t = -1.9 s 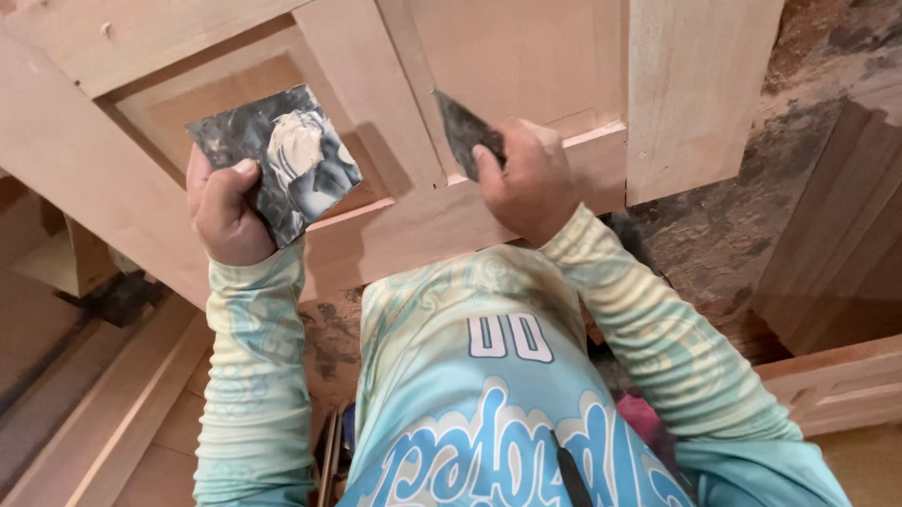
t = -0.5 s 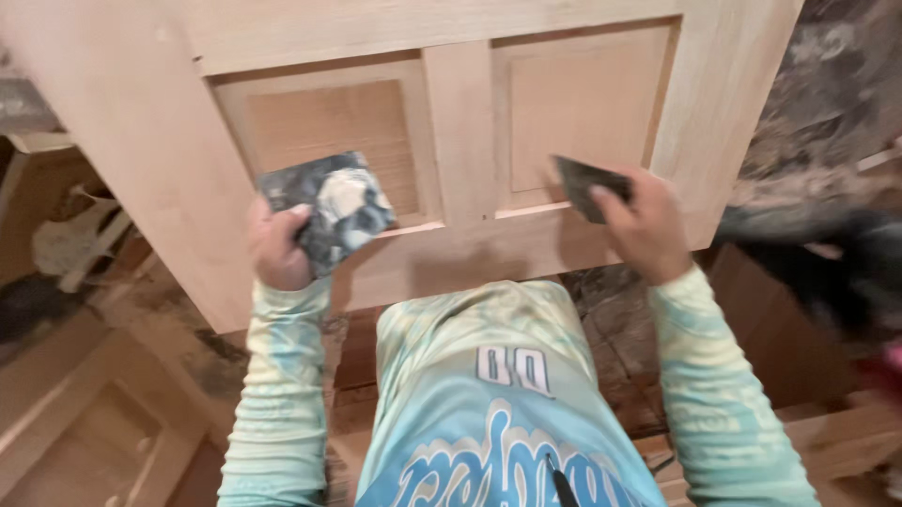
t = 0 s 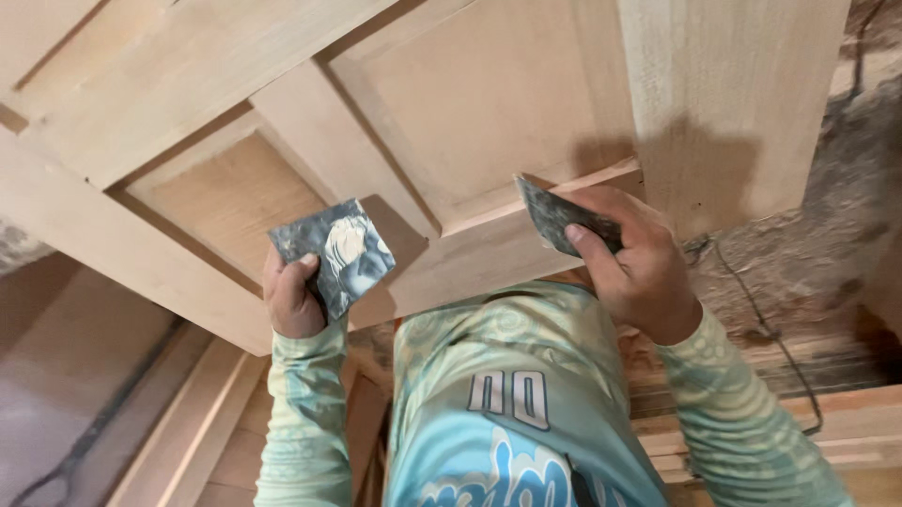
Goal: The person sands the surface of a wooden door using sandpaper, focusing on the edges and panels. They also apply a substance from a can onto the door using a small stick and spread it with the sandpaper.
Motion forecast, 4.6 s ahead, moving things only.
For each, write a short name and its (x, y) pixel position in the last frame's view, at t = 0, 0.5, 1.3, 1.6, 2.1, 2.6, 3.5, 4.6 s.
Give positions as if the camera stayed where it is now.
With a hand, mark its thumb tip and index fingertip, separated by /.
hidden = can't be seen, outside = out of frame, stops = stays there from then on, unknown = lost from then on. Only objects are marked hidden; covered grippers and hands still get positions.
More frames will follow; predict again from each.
square metal plate with putty: (335, 255) (395, 255) (381, 286) (324, 273) (293, 294) (285, 309) (292, 311) (322, 301)
dark metal scraper blade: (567, 220) (480, 289) (382, 366) (401, 330) (401, 287) (436, 270) (409, 261) (434, 264)
left hand: (305, 263)/(310, 220) (366, 256)/(373, 227) (363, 284)/(375, 263) (299, 274)/(308, 250) (267, 294)/(276, 259) (256, 308)/(265, 277) (264, 306)/(272, 280) (295, 302)/(301, 271)
right hand: (575, 228)/(569, 195) (523, 325)/(477, 312) (409, 434)/(380, 400) (420, 387)/(393, 353) (405, 315)/(382, 286) (425, 277)/(435, 253) (409, 275)/(413, 254) (451, 282)/(433, 252)

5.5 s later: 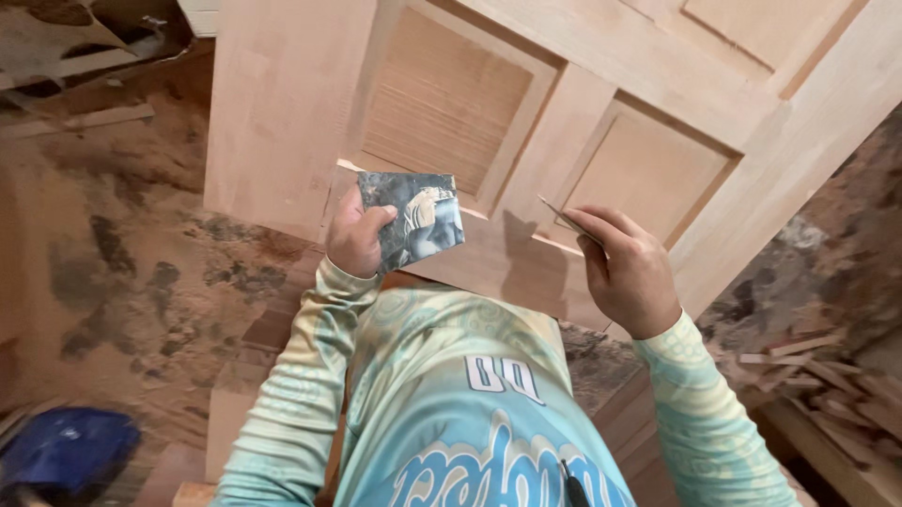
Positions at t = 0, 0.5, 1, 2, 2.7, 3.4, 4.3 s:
square metal plate with putty: (411, 218) (372, 182) (281, 142) (247, 129) (321, 139) (256, 143) (425, 125)
dark metal scraper blade: (569, 223) (477, 196) outside (436, 138) (480, 188) (351, 268) (514, 266)
left hand: (388, 209)/(401, 188) (352, 171)/(366, 156) (259, 132)/(276, 109) (219, 116)/(242, 90) (298, 120)/(318, 99) (239, 115)/(268, 104) (420, 96)/(442, 88)
right hand: (587, 238)/(571, 214) (487, 209)/(477, 183) outside (447, 158)/(436, 127) (473, 208)/(480, 180) (354, 276)/(370, 246) (520, 275)/(524, 244)

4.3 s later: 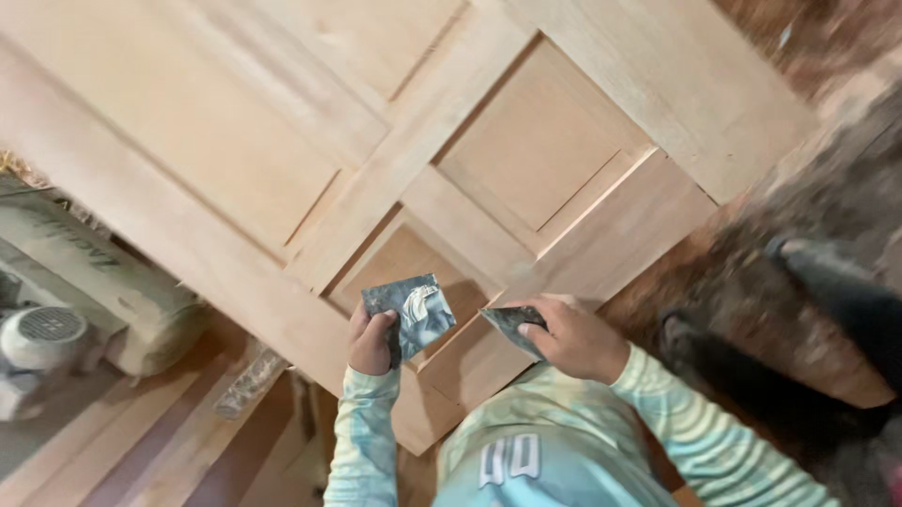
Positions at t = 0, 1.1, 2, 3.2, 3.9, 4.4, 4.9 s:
square metal plate with putty: (409, 315) (421, 279) (337, 313) (399, 372) (314, 411) (379, 414) (364, 408)
dark metal scraper blade: (516, 327) (513, 232) (449, 239) (391, 366) (361, 400) (319, 299) (322, 318)
left hand: (387, 313)/(391, 292) (401, 282)/(402, 262) (324, 327)/(323, 308) (384, 383)/(383, 368) (303, 417)/(301, 405) (367, 422)/(364, 409) (352, 415)/(347, 401)
right hand: (525, 327)/(505, 306) (516, 227)/(499, 219) (447, 232)/(445, 231) (417, 360)/(388, 366) (365, 406)/(354, 410) (339, 302)/(324, 301) (326, 321)/(315, 314)

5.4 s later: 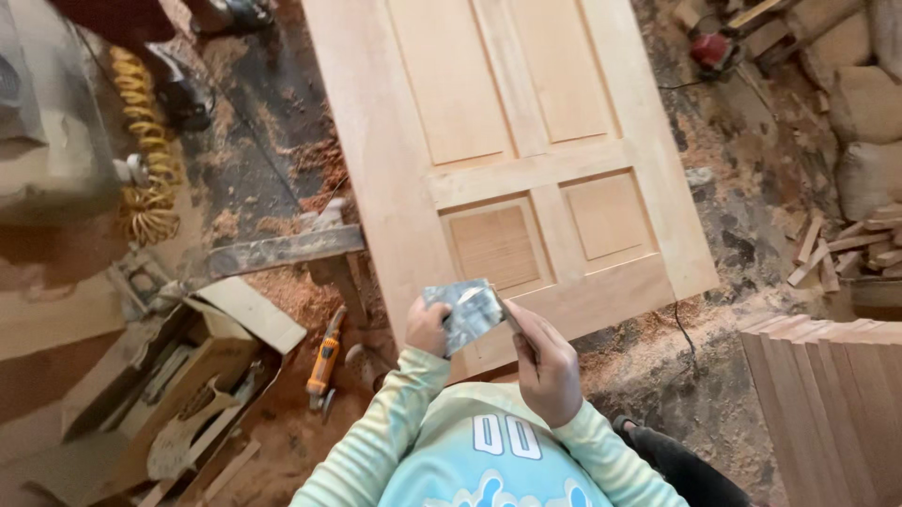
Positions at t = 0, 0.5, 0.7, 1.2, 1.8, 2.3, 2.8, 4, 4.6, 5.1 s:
square metal plate with putty: (462, 313) (509, 281) (455, 282) (421, 349) (440, 298) (586, 255) (679, 234) (343, 458) (223, 455) (69, 394)
dark metal scraper blade: (513, 321) (570, 268) (564, 284) (443, 201) (475, 208) (685, 248) (751, 240) (416, 363) (153, 446) outside
left hand: (444, 311)/(446, 311) (497, 281)/(504, 268) (440, 286)/(429, 275) (406, 356)/(401, 346) (425, 300)/(422, 290) (576, 253)/(577, 249) (669, 234)/(674, 235) (311, 479)/(305, 449) (186, 446)/(192, 435) (23, 399)/(35, 388)
right hand: (523, 339)/(513, 308) (608, 283)/(587, 268) (580, 289)/(556, 292) (454, 209)/(441, 201) (477, 207)/(461, 198) (688, 254)/(682, 227) (758, 235)/(745, 231) (395, 345)/(391, 348) (115, 461)/(128, 431) (39, 506)/(45, 452)

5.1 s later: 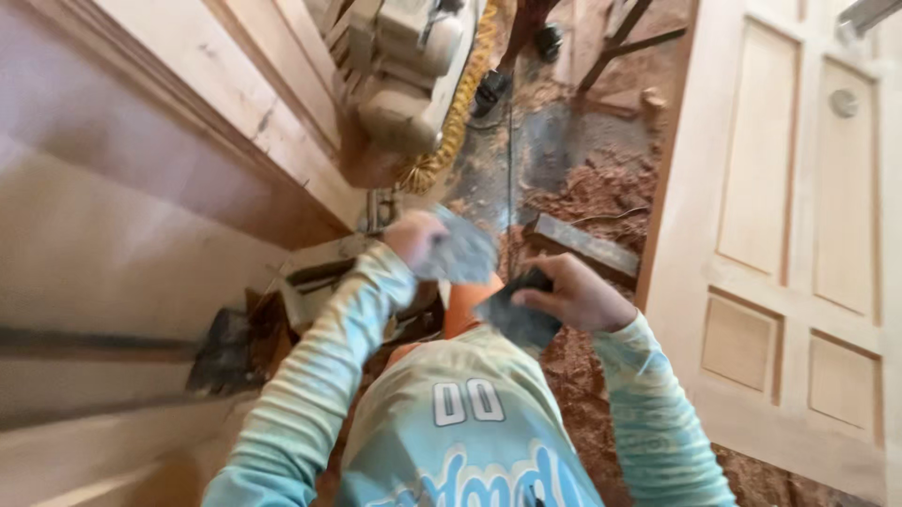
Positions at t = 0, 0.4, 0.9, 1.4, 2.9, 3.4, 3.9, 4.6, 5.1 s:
square metal plate with putty: (457, 248) (460, 218) (497, 110) (611, 3) outside (743, 4) (751, 13) (760, 4) outside
dark metal scraper blade: (519, 311) (528, 199) (621, 81) outside (751, 38) (779, 38) outside outside (757, 19)
left hand: (437, 233)/(443, 232) (431, 205)/(432, 216) (472, 91)/(479, 92) outside outside outside/(748, 9) (752, 8)/(753, 13) outside/(765, 12) outside/(756, 4)
right hand: (519, 292)/(525, 265) (537, 208)/(542, 198) (576, 70)/(575, 55) outside (759, 39)/(751, 42) (781, 39)/(778, 40) outside outside/(779, 6) (759, 18)/(755, 21)

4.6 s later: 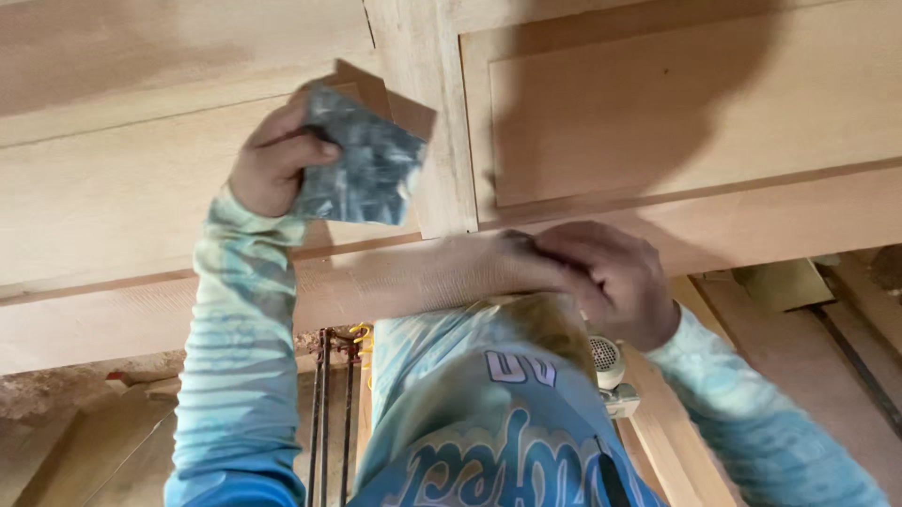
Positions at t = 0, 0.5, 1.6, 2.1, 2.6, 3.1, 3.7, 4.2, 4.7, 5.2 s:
square metal plate with putty: (361, 159) (344, 195) (327, 191) (349, 200) (331, 200) (341, 202) (340, 203) (422, 223) (357, 235) (370, 251)
dark metal scraper blade: (524, 251) (502, 199) (517, 204) (489, 185) (509, 196) (490, 185) (544, 195) (444, 279) (478, 259) (459, 255)
left hand: (325, 155)/(344, 120) (309, 190)/(332, 148) (294, 185)/(318, 141) (317, 196)/(343, 155) (301, 197)/(322, 155) (312, 198)/(338, 155) (307, 203)/(331, 163) (406, 220)/(412, 206) (338, 235)/(332, 220) (352, 251)/(344, 233)
right hand: (555, 267)/(545, 237) (516, 209)/(527, 211) (529, 220)/(538, 221) (494, 198)/(510, 208) (515, 206)/(524, 209) (497, 196)/(521, 214) (548, 210)/(556, 214) (497, 296)/(460, 283) (485, 283)/(458, 257) (472, 265)/(446, 242)

